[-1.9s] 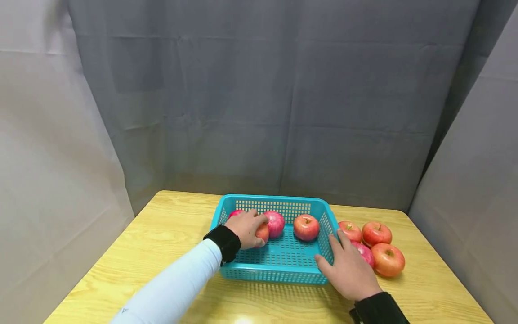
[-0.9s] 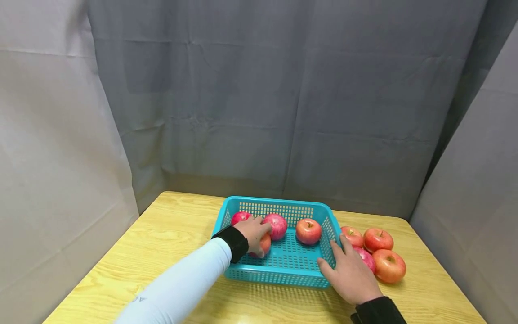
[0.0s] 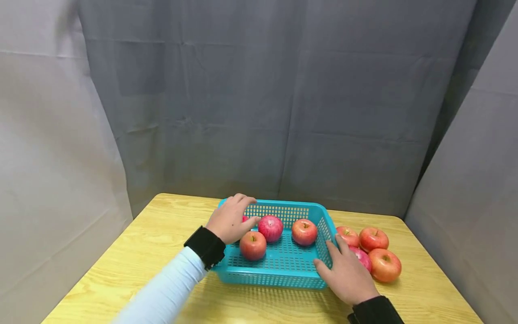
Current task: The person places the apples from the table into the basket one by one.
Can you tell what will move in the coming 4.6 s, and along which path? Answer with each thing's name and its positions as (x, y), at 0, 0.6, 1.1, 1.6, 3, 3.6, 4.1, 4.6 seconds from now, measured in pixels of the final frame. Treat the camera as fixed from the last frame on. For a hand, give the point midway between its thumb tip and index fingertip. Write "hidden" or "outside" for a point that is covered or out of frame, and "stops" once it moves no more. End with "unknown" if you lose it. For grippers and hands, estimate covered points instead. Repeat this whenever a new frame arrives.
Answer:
dark pink-red apple: (359, 261) (359, 261) (359, 261) (359, 261) (359, 261) (357, 259) (358, 245) (348, 227)
left hand: (265, 209) (244, 232) (245, 241) stops
right hand: (326, 247) (327, 247) (327, 245) (326, 246) (347, 256) (352, 256) (360, 243) (348, 225)

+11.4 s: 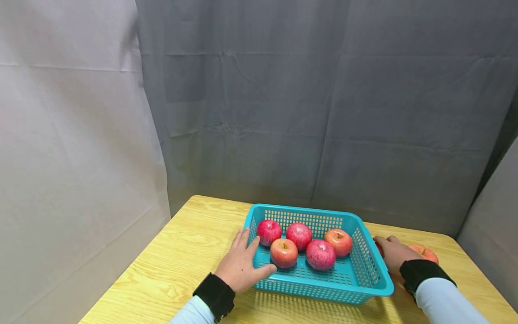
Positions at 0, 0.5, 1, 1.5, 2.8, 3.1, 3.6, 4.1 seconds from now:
red-orange apple: (384, 254) (387, 253) (386, 250) (395, 243) (356, 259) (352, 263) (349, 268) (346, 272)
right hand: (378, 247) (377, 251) (385, 245) (392, 240) (353, 252) (350, 257) (347, 266) (344, 269)

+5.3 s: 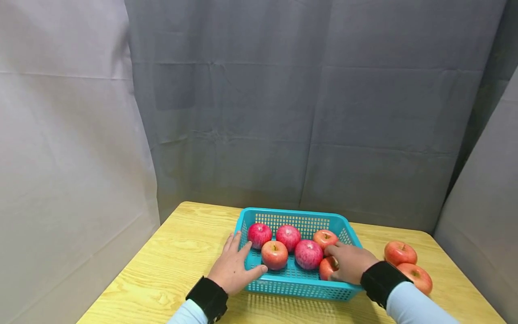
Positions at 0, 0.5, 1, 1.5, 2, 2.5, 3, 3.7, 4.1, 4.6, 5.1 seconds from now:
large red-orange apple: (414, 280) (414, 280) (414, 280) (414, 280) (414, 280) (414, 280) (410, 280) (405, 280) (400, 270) (392, 251) (367, 243)
right hand: (333, 264) (345, 252) (375, 249) (397, 257) (398, 263) (401, 267) (404, 270) (400, 270) (395, 261) (387, 246) (362, 240)

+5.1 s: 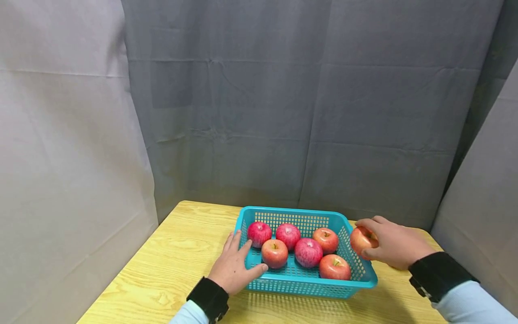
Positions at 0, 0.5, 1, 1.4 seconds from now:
large red-orange apple: (367, 242) (338, 244) (321, 248) (312, 254)
right hand: (362, 238) (334, 242) (317, 246) (311, 251)

